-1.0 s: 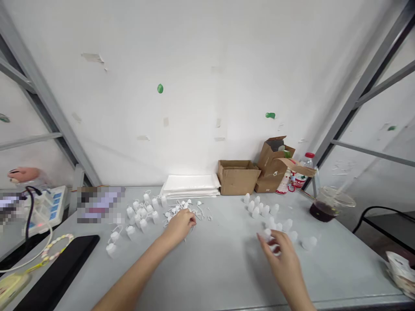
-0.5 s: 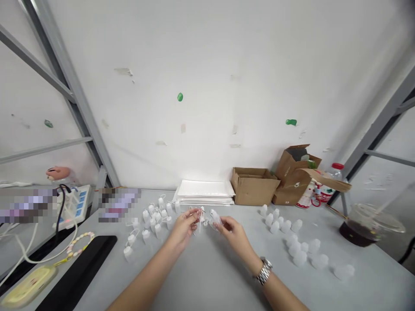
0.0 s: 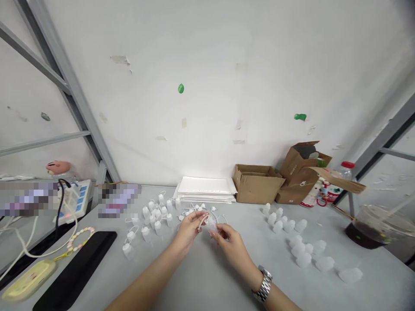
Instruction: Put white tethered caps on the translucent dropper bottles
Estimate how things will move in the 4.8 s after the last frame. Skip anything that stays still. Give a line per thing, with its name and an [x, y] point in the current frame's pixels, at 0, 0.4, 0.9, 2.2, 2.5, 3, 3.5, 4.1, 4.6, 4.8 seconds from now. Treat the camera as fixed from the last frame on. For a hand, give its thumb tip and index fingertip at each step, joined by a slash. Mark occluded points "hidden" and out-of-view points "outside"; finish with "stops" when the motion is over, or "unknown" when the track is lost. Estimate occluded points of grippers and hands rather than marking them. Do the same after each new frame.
translucent dropper bottle: [212, 225] [213, 224] [218, 224] [217, 222] [216, 222] [216, 227] [213, 226] [195, 210] [202, 220] [198, 217]
white tethered cap: [205, 217] [209, 219] [213, 216] [214, 214] [214, 214] [214, 217] [210, 216] [199, 208] [208, 217] [203, 212]
left hand: [208, 216]/[207, 214] [210, 218]/[213, 218] [212, 220]/[219, 216] [210, 219]/[218, 214] [209, 219]/[218, 216] [211, 221]/[214, 225] [211, 217]/[213, 215] [199, 207]/[196, 202] [209, 221]/[207, 212] [205, 217]/[202, 210]
right hand: [211, 231]/[209, 230] [211, 229]/[210, 228] [216, 227]/[217, 227] [215, 226]/[214, 228] [217, 228]/[215, 232] [218, 232]/[212, 231] [217, 224]/[209, 233] [205, 219]/[204, 222] [222, 218]/[216, 216] [225, 213]/[220, 217]

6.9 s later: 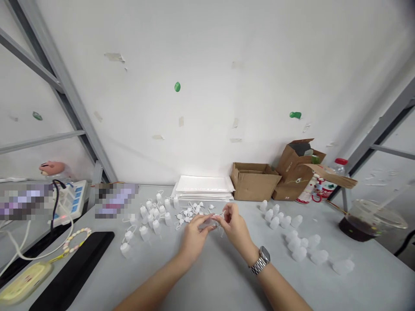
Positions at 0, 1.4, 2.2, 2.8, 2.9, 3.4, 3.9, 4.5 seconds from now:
translucent dropper bottle: [207, 225] [201, 217] [209, 223] [209, 223] [209, 223] [209, 225] [92, 214] [119, 220]
white tethered cap: [215, 220] [206, 210] [216, 219] [216, 220] [216, 220] [214, 221] [102, 207] [126, 216]
left hand: [213, 225]/[216, 215] [208, 217]/[206, 208] [215, 227]/[217, 215] [214, 227]/[216, 215] [215, 228]/[216, 215] [213, 226]/[216, 217] [106, 209]/[105, 205] [128, 223]/[129, 215]
right hand: [216, 215]/[221, 209] [230, 203]/[224, 201] [225, 206]/[223, 216] [221, 209]/[223, 220] [221, 210]/[223, 221] [218, 212]/[219, 222] [218, 215]/[213, 210] [214, 219]/[210, 212]

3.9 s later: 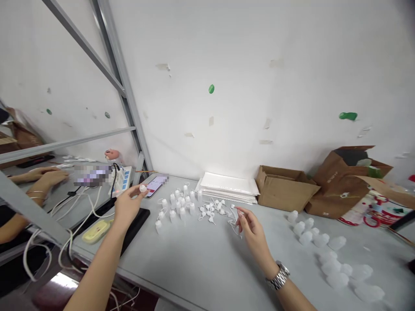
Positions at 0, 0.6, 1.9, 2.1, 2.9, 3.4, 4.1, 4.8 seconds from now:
translucent dropper bottle: [137, 192] [153, 202] [161, 199] stops
white tethered cap: [143, 188] [158, 200] [166, 200] stops
translucent dropper bottle: [337, 280] [337, 280] [331, 268] [281, 241] [247, 215] [240, 214] [233, 221] [234, 219]
white tethered cap: hidden hidden hidden hidden [222, 214] [214, 224] [226, 213] [221, 225]
left hand: [147, 190]/[146, 187] [160, 205]/[161, 199] [241, 236]/[245, 228] [238, 225]/[239, 221] [228, 216]/[226, 214] [222, 203]/[225, 205] [231, 211]/[232, 212] [232, 209]/[236, 210]
right hand: [240, 214]/[235, 208] [236, 218]/[232, 210] [318, 264]/[327, 271] [271, 238]/[273, 236] [246, 212]/[244, 211] [239, 218]/[236, 218] [232, 225]/[232, 228] [232, 222]/[231, 225]

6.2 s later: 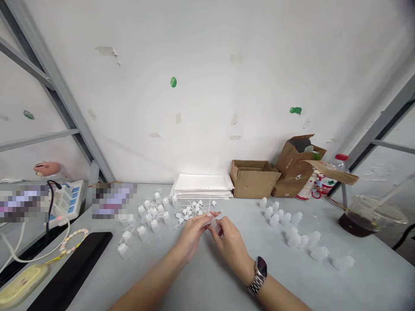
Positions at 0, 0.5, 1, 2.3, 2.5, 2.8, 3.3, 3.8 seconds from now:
left hand: [211, 216]/[218, 214] [209, 216]/[217, 213] [208, 215]/[218, 214] [208, 212]/[215, 206] stops
right hand: [213, 226]/[214, 231] [209, 222]/[215, 228] [214, 222]/[215, 231] [216, 225]/[213, 222] [216, 225]/[213, 224] stops

